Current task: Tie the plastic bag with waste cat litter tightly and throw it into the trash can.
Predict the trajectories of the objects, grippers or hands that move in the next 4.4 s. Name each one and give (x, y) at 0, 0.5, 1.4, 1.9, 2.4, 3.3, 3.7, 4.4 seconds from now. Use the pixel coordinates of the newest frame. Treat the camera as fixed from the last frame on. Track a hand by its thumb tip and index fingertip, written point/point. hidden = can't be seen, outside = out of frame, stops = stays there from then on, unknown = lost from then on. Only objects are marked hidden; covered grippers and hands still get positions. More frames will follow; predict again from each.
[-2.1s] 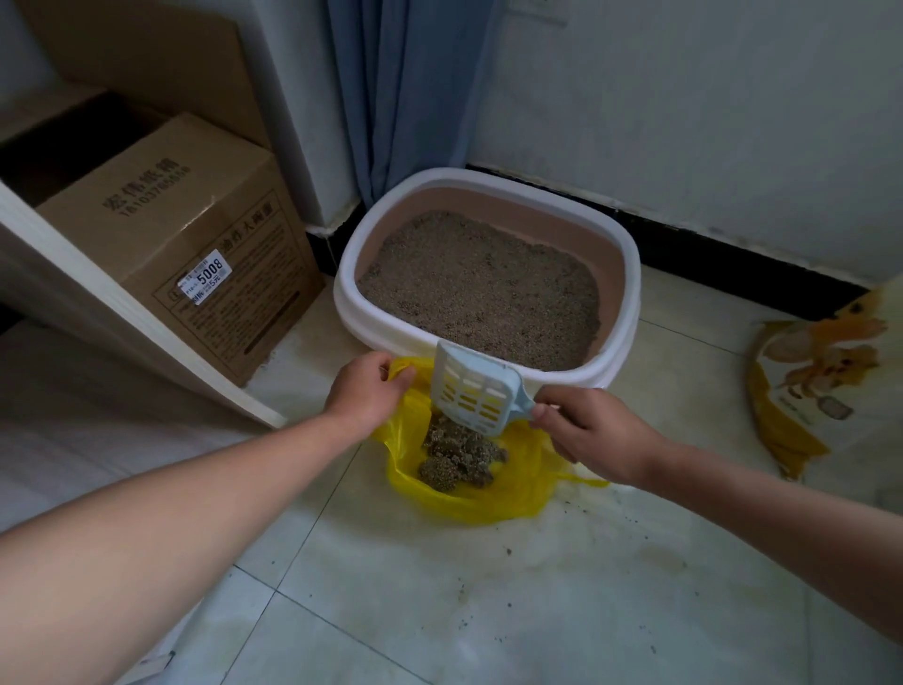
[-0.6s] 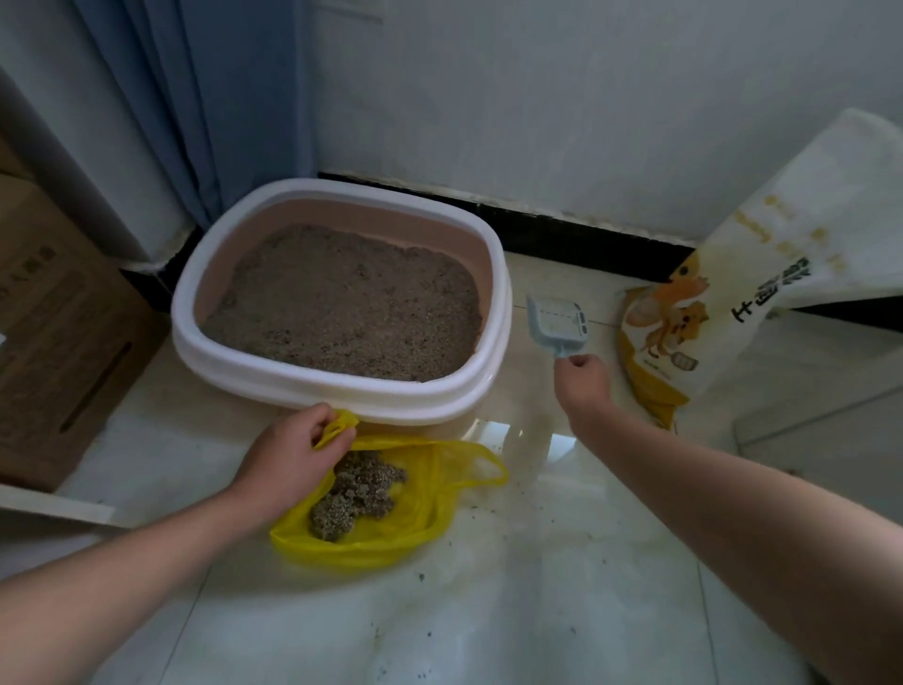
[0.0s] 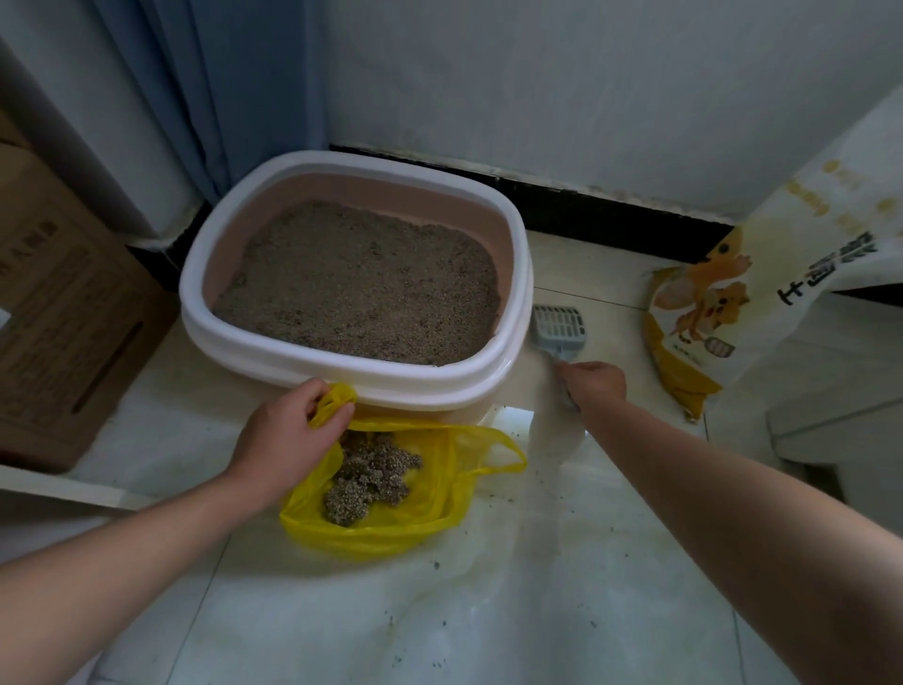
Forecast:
yellow plastic bag: (381, 483) (377, 483) (375, 483) (366, 486) (356, 479) (374, 452) (370, 468) (388, 460)
left hand: (351, 405)/(327, 421) (345, 405)/(322, 419) (281, 468)/(268, 467) (335, 366)/(321, 371) (384, 317)/(364, 335) (346, 316)/(345, 325) (406, 358)/(422, 348) (354, 392)/(372, 381)
right hand: (554, 358)/(564, 368) (549, 373)/(561, 382) (494, 469)/(510, 473) (432, 356)/(435, 371) (360, 355)/(358, 344) (452, 302)/(446, 315) (389, 327)/(365, 330) (396, 360)/(395, 362)

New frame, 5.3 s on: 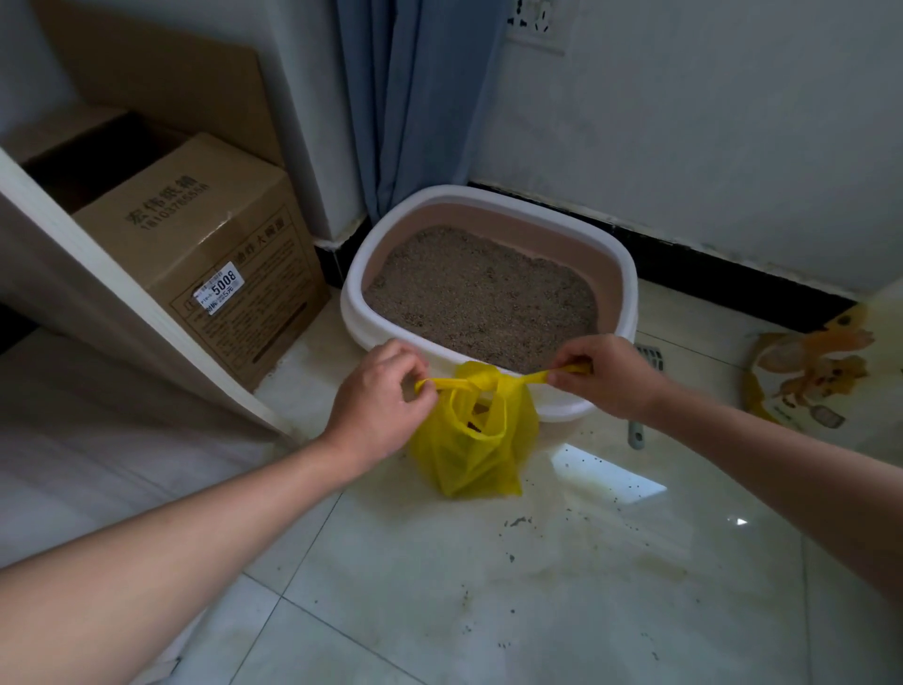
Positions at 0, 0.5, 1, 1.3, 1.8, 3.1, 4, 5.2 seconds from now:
yellow plastic bag: (476, 435) (481, 444) (475, 453) (466, 453) (468, 457) (484, 413) hidden hidden
left hand: (429, 384)/(420, 388) (438, 431)/(428, 410) (448, 419)/(429, 429) (436, 416)/(417, 426) (398, 443)/(385, 450) (474, 389)/(462, 386) unknown
right hand: (548, 378)/(554, 380) (566, 406)/(564, 385) (535, 428)/(536, 425) (513, 444)/(489, 405) (563, 441)/(565, 440) (590, 386)/(563, 415) unknown

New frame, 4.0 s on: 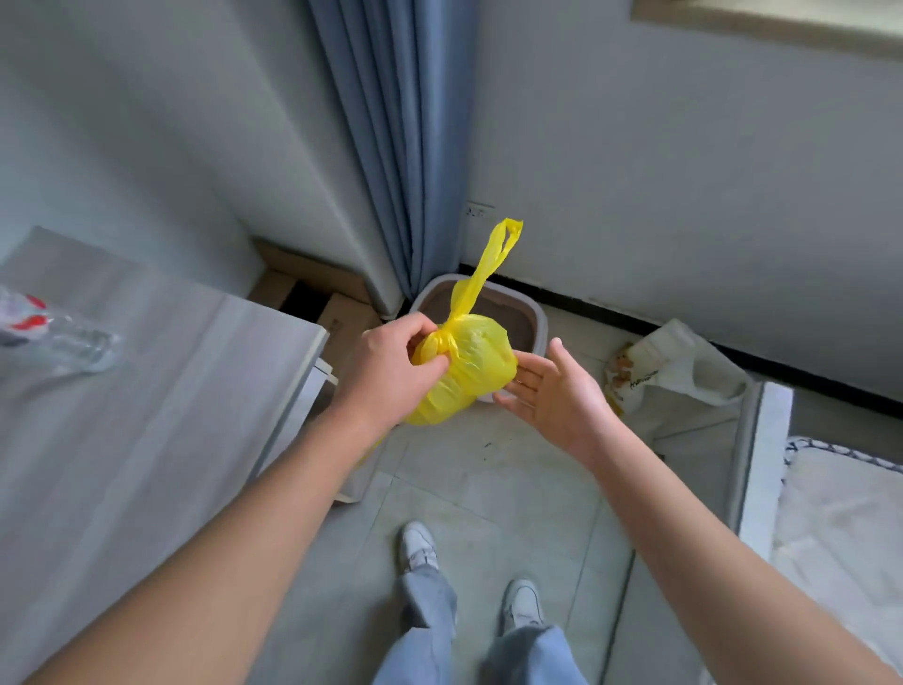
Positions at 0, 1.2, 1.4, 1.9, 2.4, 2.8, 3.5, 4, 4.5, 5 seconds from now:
yellow plastic bag: (464, 364) outside hidden hidden hidden hidden hidden hidden hidden hidden
right hand: (549, 340)/(501, 358) outside outside unknown

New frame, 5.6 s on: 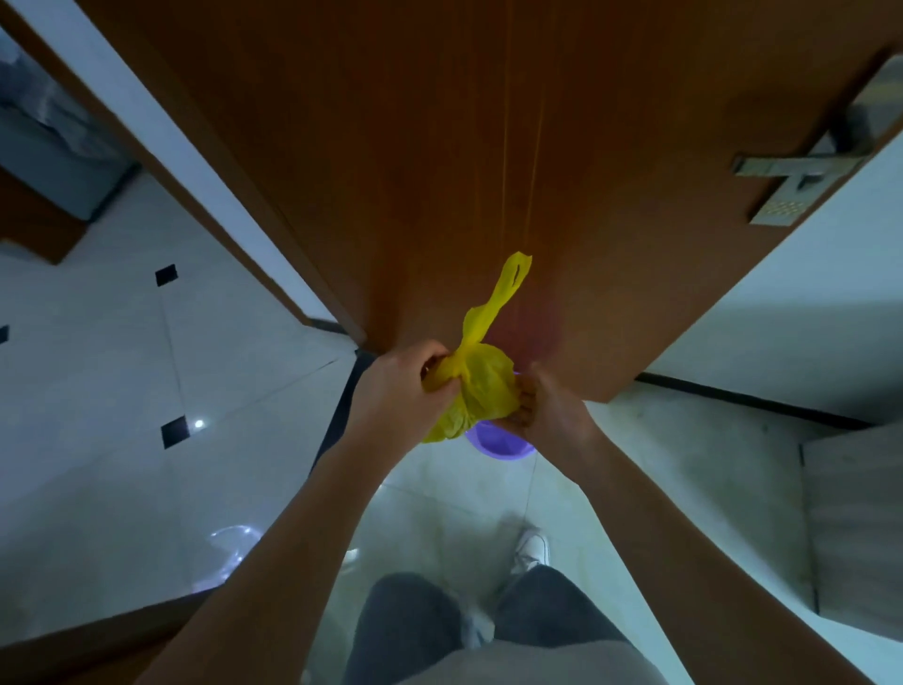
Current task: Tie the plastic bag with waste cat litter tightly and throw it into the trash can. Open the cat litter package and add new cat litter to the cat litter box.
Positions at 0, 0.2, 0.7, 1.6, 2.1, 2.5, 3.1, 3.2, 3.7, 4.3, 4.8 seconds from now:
yellow plastic bag: (476, 387) (471, 358) (430, 296) (479, 399) (493, 387) (507, 397) (504, 402) (505, 400) (496, 394) stops
left hand: (457, 379)/(448, 369) (457, 351)/(450, 340) (436, 299)/(438, 286) (469, 393)/(474, 386) (481, 382)/(487, 375) (497, 396)/(499, 392) (508, 395)/(507, 392) (509, 397)/(507, 394) (530, 360)/(524, 357) (554, 388)/(587, 368) outside/(639, 646)
right hand: (523, 368)/(501, 380) (519, 354)/(499, 366) (503, 329)/(485, 326) (506, 406)/(494, 406) (516, 395)/(508, 394) (525, 401)/(519, 400) (521, 403)/(515, 402) (520, 402)/(514, 402) (541, 377)/(545, 376) (583, 435)/(648, 450) outside

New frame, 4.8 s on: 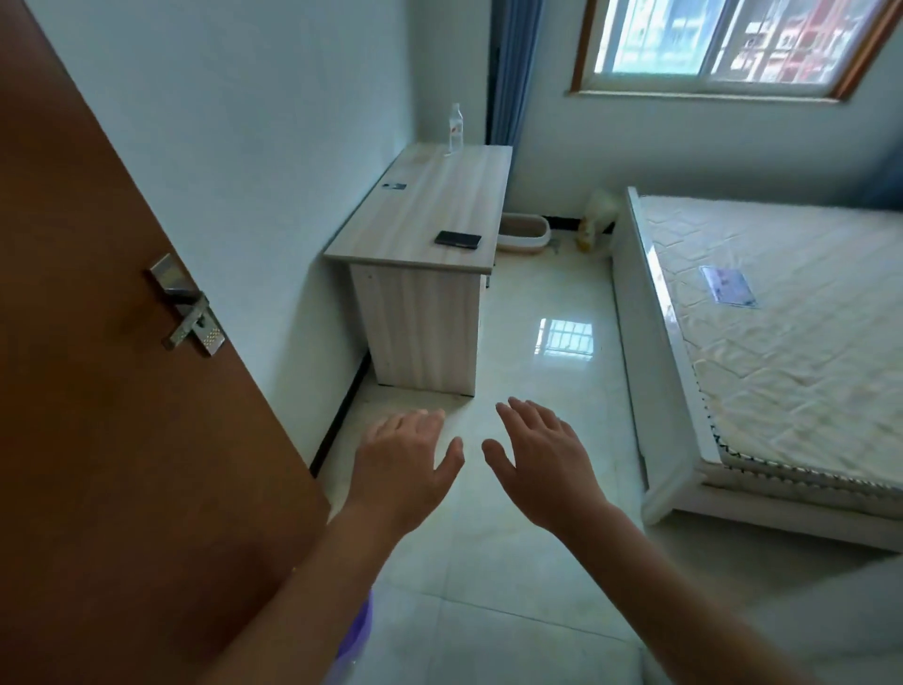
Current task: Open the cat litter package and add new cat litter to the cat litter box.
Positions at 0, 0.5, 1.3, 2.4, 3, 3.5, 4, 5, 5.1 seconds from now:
left hand: (456, 438)/(437, 419) (479, 427)/(455, 422) (499, 307)/(481, 316) (501, 214)/(493, 219) (559, 170)/(549, 173) (573, 151)/(562, 160) (583, 133)/(573, 141) (570, 108)/(561, 117) (571, 107)/(562, 115)
right hand: (486, 439)/(502, 401) (498, 436)/(511, 409) (525, 325)/(539, 316) (522, 216)/(532, 216) (568, 175)/(573, 177) (586, 155)/(591, 161) (597, 135)/(601, 141) (580, 108)/(583, 116) (582, 106)/(584, 115)

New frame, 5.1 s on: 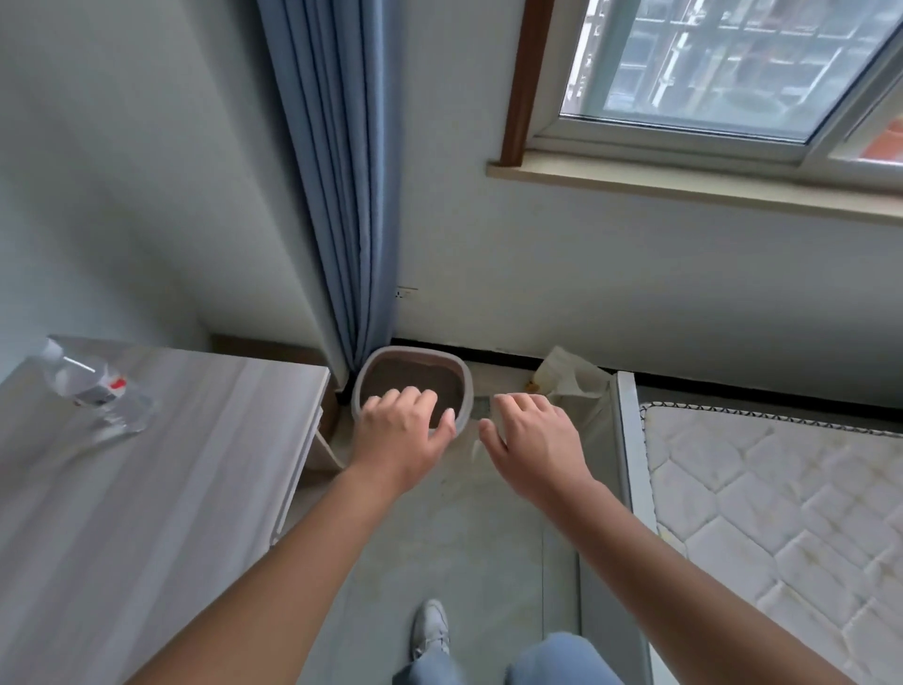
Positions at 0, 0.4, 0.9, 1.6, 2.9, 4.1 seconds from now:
left hand: (446, 412)/(423, 414) (457, 362)/(433, 371) (462, 334)/(442, 344) (452, 372)/(442, 376) (506, 379)/(500, 378) (569, 393)/(556, 382)
right hand: (486, 420)/(501, 418) (505, 363)/(517, 372) (495, 337)/(509, 347) (479, 381)/(488, 383) (523, 389)/(529, 391) (543, 416)/(556, 414)

